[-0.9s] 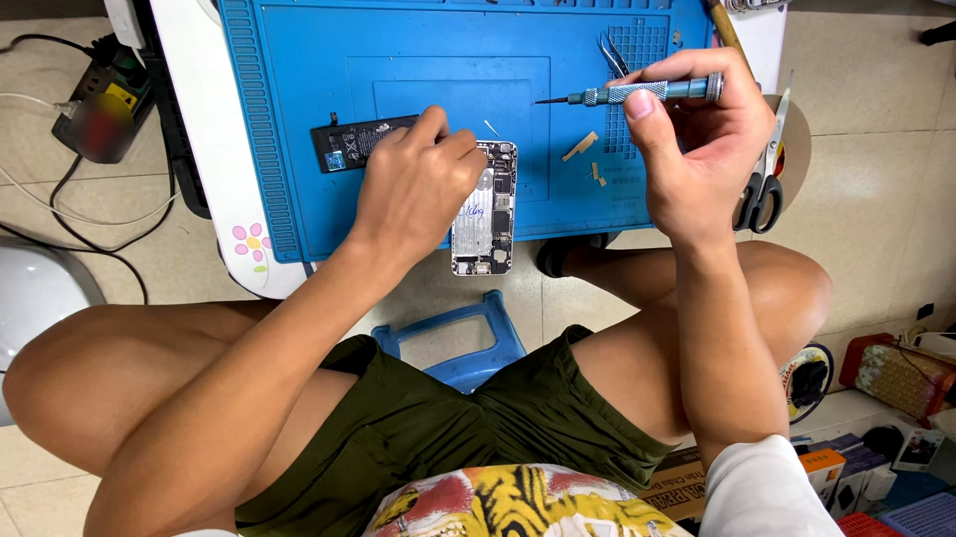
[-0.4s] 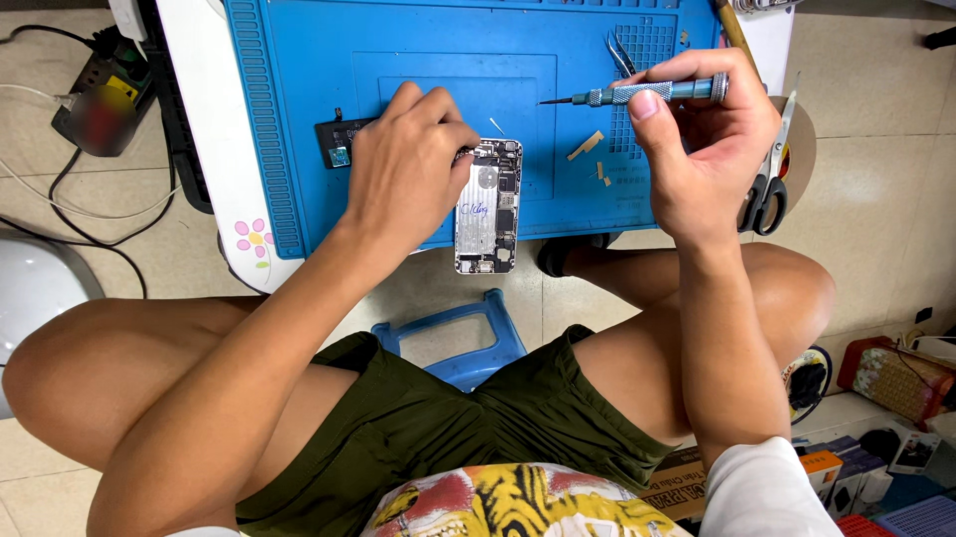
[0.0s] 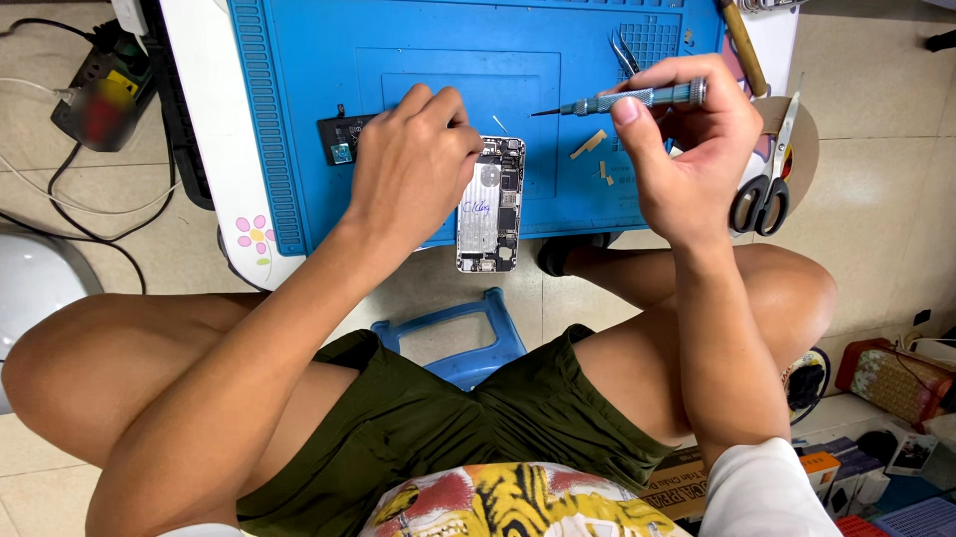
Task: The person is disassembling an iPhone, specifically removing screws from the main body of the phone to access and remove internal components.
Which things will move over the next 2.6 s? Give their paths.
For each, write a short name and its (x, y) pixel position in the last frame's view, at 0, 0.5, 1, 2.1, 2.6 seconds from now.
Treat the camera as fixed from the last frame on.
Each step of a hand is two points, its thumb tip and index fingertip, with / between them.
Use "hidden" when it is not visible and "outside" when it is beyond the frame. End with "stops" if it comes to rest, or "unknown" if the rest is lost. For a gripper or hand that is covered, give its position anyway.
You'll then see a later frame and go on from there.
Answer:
blue metal precision screwdriver: (623, 100) (565, 122) (544, 135) (536, 146) (532, 153)
right hand: (619, 95)/(637, 87) (555, 123)/(567, 122) (527, 138)/(540, 134) (523, 147)/(528, 143) (519, 156)/(525, 146)

